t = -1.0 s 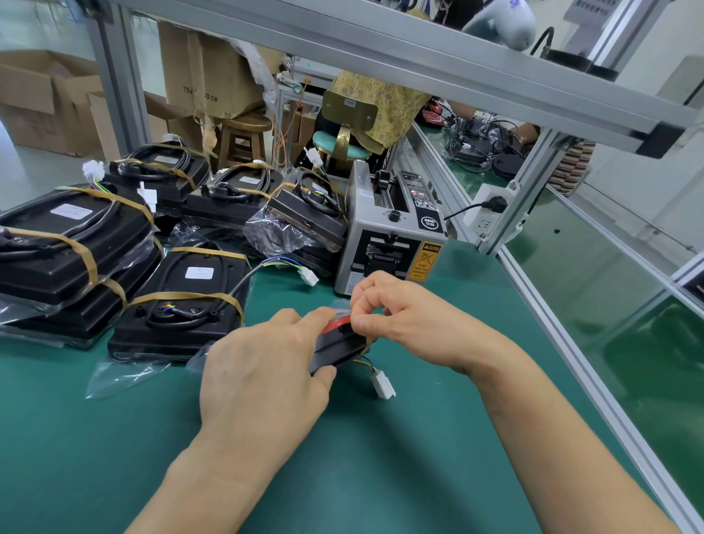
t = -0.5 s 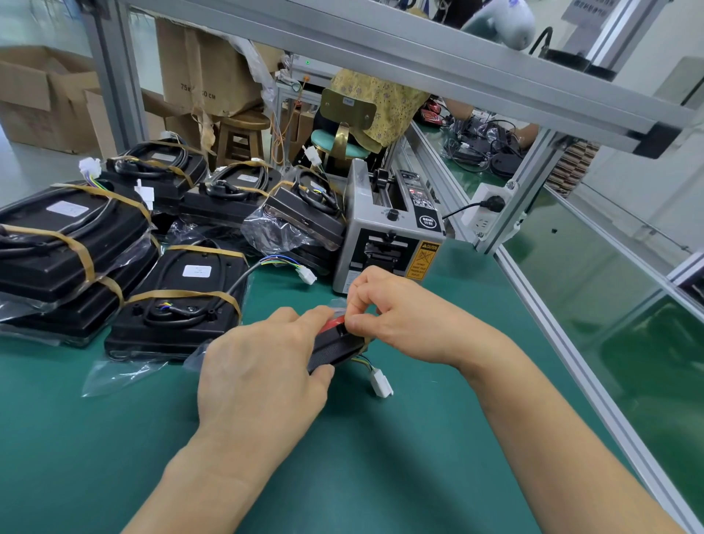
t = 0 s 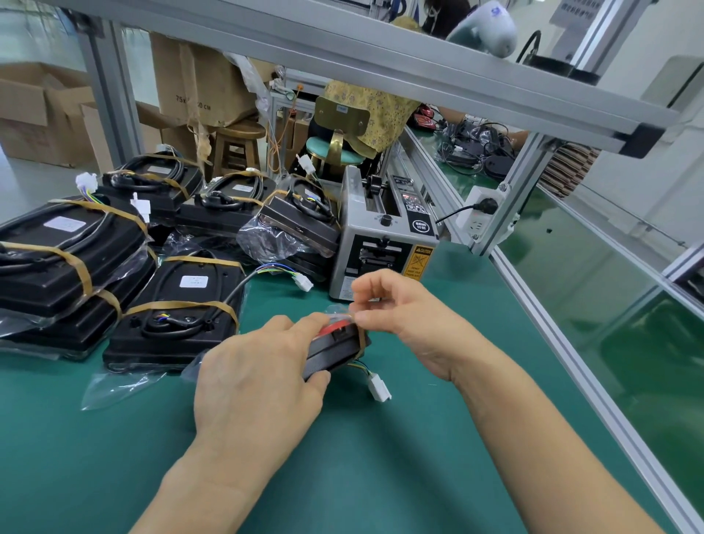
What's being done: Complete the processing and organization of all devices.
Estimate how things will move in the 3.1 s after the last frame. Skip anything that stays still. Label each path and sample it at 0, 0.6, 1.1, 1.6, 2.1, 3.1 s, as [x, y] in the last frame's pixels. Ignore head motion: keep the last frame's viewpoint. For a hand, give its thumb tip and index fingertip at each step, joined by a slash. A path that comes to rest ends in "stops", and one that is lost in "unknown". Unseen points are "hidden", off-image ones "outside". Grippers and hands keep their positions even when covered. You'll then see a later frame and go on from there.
black and red device in plastic bag with rubber bands: [316, 352] [313, 352] [317, 354] [311, 351] [298, 350] [290, 338]
left hand: [313, 403]/[321, 343] [317, 396]/[324, 336] [327, 374]/[335, 317] [335, 359]/[340, 299] [302, 393]/[298, 318] [301, 399]/[294, 353]
right hand: [351, 322]/[348, 296] [344, 337]/[337, 324] [320, 343]/[335, 315] [334, 325]/[337, 311] [340, 313]/[330, 310] [343, 397]/[347, 363]

